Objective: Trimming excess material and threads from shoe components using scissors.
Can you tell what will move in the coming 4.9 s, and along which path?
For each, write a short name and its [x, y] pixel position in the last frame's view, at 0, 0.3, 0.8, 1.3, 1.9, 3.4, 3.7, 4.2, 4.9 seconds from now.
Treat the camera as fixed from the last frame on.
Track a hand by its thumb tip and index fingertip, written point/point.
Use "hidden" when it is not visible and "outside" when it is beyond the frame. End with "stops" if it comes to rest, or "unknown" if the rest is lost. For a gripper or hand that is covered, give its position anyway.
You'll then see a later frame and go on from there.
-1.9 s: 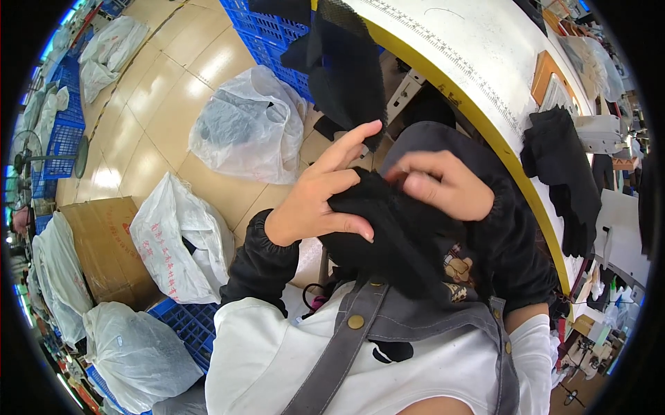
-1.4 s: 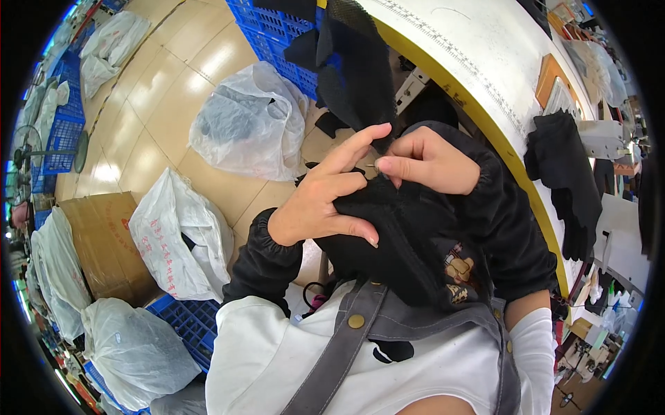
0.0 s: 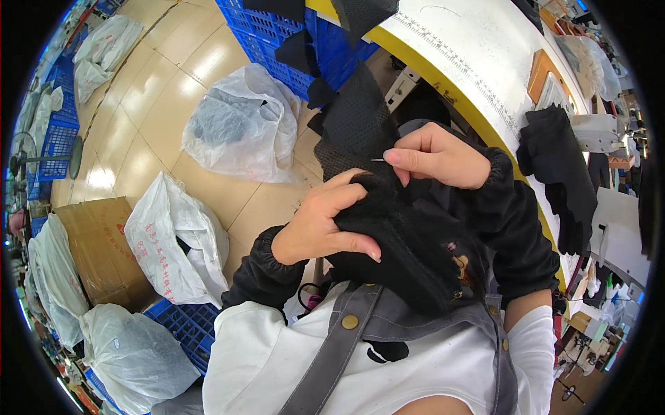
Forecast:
metal thread snips: [383, 160] [375, 72] [446, 94] [442, 209] [429, 206] [414, 147] [380, 147] [320, 55] [435, 218]
thick stack of black fabric shoe pieces: [397, 247] [392, 251] [336, 231] [382, 246] [386, 256] [385, 249] [387, 250] [389, 251] [381, 254]
chain of black mesh shoe pieces: [355, 116] [346, 120] [376, 13] [319, 92] [338, 91] [352, 117] [355, 112] [343, 100] [395, 73]
left hand: [377, 260]/[372, 202] [381, 260]/[377, 206] [298, 224]/[319, 181] [376, 238]/[378, 188] [374, 261]/[354, 200] [379, 249]/[359, 198] [380, 251]/[360, 199] [384, 252]/[367, 204] [374, 242]/[375, 198]
right hand: [388, 158]/[407, 187] [352, 85]/[350, 62] [419, 107]/[427, 116] [422, 215]/[418, 178] [409, 216]/[408, 193] [421, 139]/[420, 169] [385, 142]/[405, 166] [312, 65]/[339, 73] [422, 227]/[413, 206]

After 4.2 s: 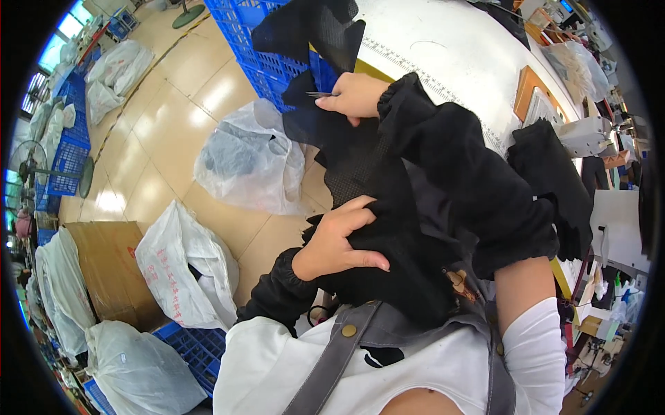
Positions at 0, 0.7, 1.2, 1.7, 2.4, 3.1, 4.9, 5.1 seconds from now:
metal thread snips: [322, 94] [427, 234] [428, 231] [384, 202] [368, 140] [398, 180] [417, 242] [416, 246]
thick stack of black fabric shoe pieces: [389, 268] [380, 268] [381, 270] [382, 272] [386, 272] [380, 276] stops
chain of black mesh shoe pieces: [343, 135] [385, 110] [385, 110] [387, 113] [386, 85] [356, 151] [384, 113] [384, 113]
left hand: [384, 269]/[367, 227] [372, 257]/[374, 221] [382, 263]/[369, 224] [375, 276]/[362, 223] [394, 265]/[378, 220] [374, 276]/[356, 227] [368, 259]/[369, 222] [377, 258]/[375, 223]
right hand: [315, 104]/[339, 110] [417, 243]/[407, 225] [413, 240]/[409, 215] [389, 202]/[399, 222] [385, 144]/[388, 140] [405, 171]/[414, 201] [415, 249]/[407, 222] [413, 249]/[407, 228]

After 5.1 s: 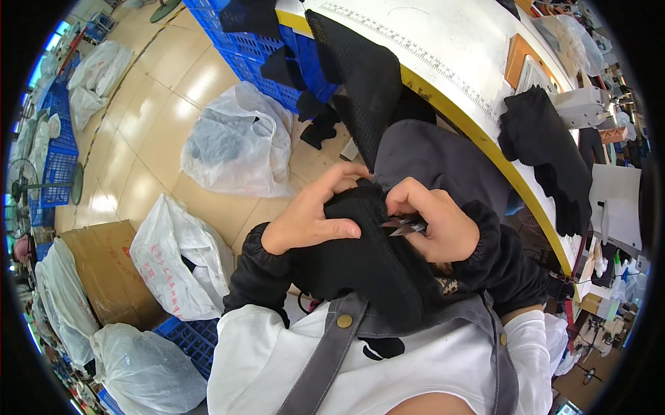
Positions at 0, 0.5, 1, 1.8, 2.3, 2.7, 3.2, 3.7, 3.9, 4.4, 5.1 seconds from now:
metal thread snips: [406, 224] [379, 182] [320, 127] [384, 146] [349, 141] [307, 57] [394, 196] [401, 214] [403, 194] [363, 171] [385, 168]
thick stack of black fabric shoe pieces: [366, 259] [365, 266] [367, 263] [366, 260] [363, 260] [369, 255] [358, 249] [359, 258] [367, 254] [366, 258] [373, 219]
chain of black mesh shoe pieces: [364, 83] [367, 86] [356, 59] [329, 105] [318, 99] [335, 102] [327, 85] [327, 85] [327, 85] [318, 89] [348, 65]
left hand: [363, 239]/[361, 201] [346, 265]/[351, 199] [353, 257]/[349, 196] [350, 239]/[342, 194] [349, 246]/[340, 197] [351, 245]/[343, 201] [304, 228]/[325, 183] [352, 234]/[355, 194] [353, 251]/[348, 193] [347, 261]/[341, 200] [388, 210]/[369, 167]
right hand: [403, 227]/[394, 205] [386, 180]/[391, 206] [333, 146]/[339, 126] [375, 163]/[382, 172] [357, 129]/[381, 151] [305, 62]/[328, 69] [390, 193]/[375, 184] [395, 224]/[384, 199] [388, 212]/[384, 190] [366, 165]/[381, 191] [388, 226]/[387, 166]

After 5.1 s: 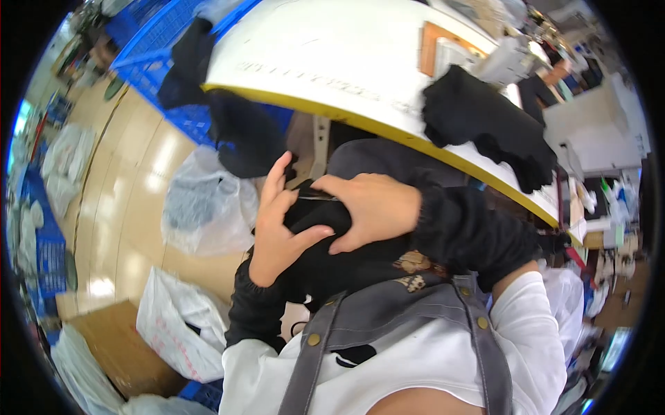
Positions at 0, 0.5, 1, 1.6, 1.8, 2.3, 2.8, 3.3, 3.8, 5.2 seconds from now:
metal thread snips: [320, 197] hidden hidden hidden [313, 193] [348, 197] [309, 207] [299, 209] [296, 164] [304, 151]
thick stack of black fabric shoe pieces: [327, 244] [489, 86] [494, 108] [484, 116] stops
chain of black mesh shoe pieces: [245, 133] [245, 133] [235, 137] [260, 185] [272, 187] [259, 192] [250, 190] [255, 188] [240, 92] [263, 118]
small stack of black mesh shoe pieces: hidden hidden hidden hidden hidden [313, 228] [305, 241] [307, 240] [299, 201] [323, 257]
left hand: [333, 233]/[307, 200] [250, 183]/[269, 177] [248, 184]/[229, 183] [306, 232]/[300, 234] [331, 248]/[325, 247] [321, 238]/[300, 205] [309, 242]/[287, 186] [308, 243]/[287, 189] [288, 261]/[280, 226] [301, 241]/[277, 174]
right hand: [337, 246]/[324, 194] [575, 112]/[554, 99] [552, 117]/[542, 118] [353, 178]/[351, 173] [301, 215]/[304, 209] [332, 213]/[333, 216] [306, 200]/[328, 207] [302, 198]/[320, 206] [286, 193]/[302, 180] [299, 113]/[280, 136]

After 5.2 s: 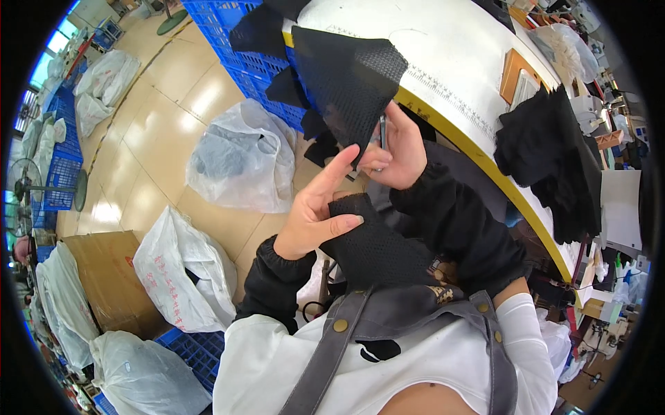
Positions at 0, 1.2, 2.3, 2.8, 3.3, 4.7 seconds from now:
metal thread snips: [382, 135] [361, 178] [421, 192] [401, 178] [378, 192] [376, 170]
chain of black mesh shoe pieces: [348, 88] [338, 145] [373, 110] [342, 115] [334, 119] [326, 153]
small stack of black mesh shoe pieces: [376, 247] [378, 255] [354, 255] [375, 239] [385, 233] [387, 226]
left hand: [360, 226]/[350, 149] [366, 245]/[361, 229] [282, 212]/[290, 202] [370, 209]/[362, 198] [361, 234]/[352, 214] [364, 229]/[344, 213]
right hand: [386, 96]/[364, 112] [363, 172]/[381, 202] [408, 214]/[404, 214] [381, 197]/[373, 187] [386, 180]/[385, 206] [378, 161]/[387, 184]

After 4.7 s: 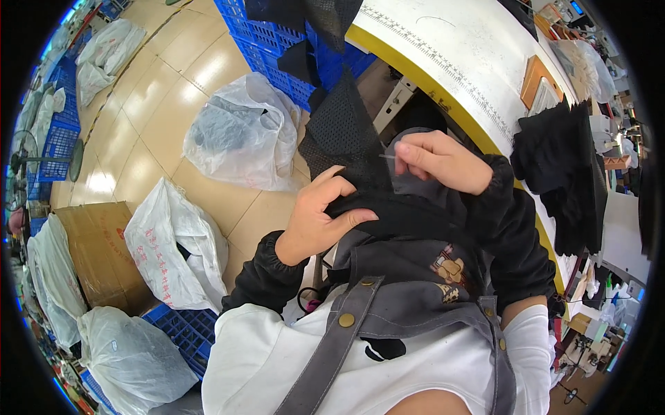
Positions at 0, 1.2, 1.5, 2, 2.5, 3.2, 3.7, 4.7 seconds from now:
metal thread snips: [392, 157] [363, 73] [396, 217] [404, 233] [415, 219] [410, 122] [405, 181] [344, 67]
chain of black mesh shoe pieces: [343, 133] [339, 23] [369, 79] [369, 79] [339, 85] [343, 90] [360, 118] [342, 109]
small stack of black mesh shoe pieces: [397, 217] [394, 225] [383, 240] [379, 234] [381, 240] [392, 244] [392, 222] [386, 226]
left hand: [373, 217]/[354, 198] [369, 239]/[357, 217] [365, 225]/[357, 207] [378, 218]/[372, 192] [370, 234]/[358, 206] [370, 240]/[364, 217] [366, 215]/[363, 192] [359, 227]/[359, 208]
right hand: [396, 147]/[401, 173] [346, 85]/[360, 106] [392, 229]/[395, 223] [402, 238]/[399, 224] [401, 219]/[397, 220] [377, 127]/[382, 127] [386, 186]/[387, 181] [340, 79]/[355, 81]

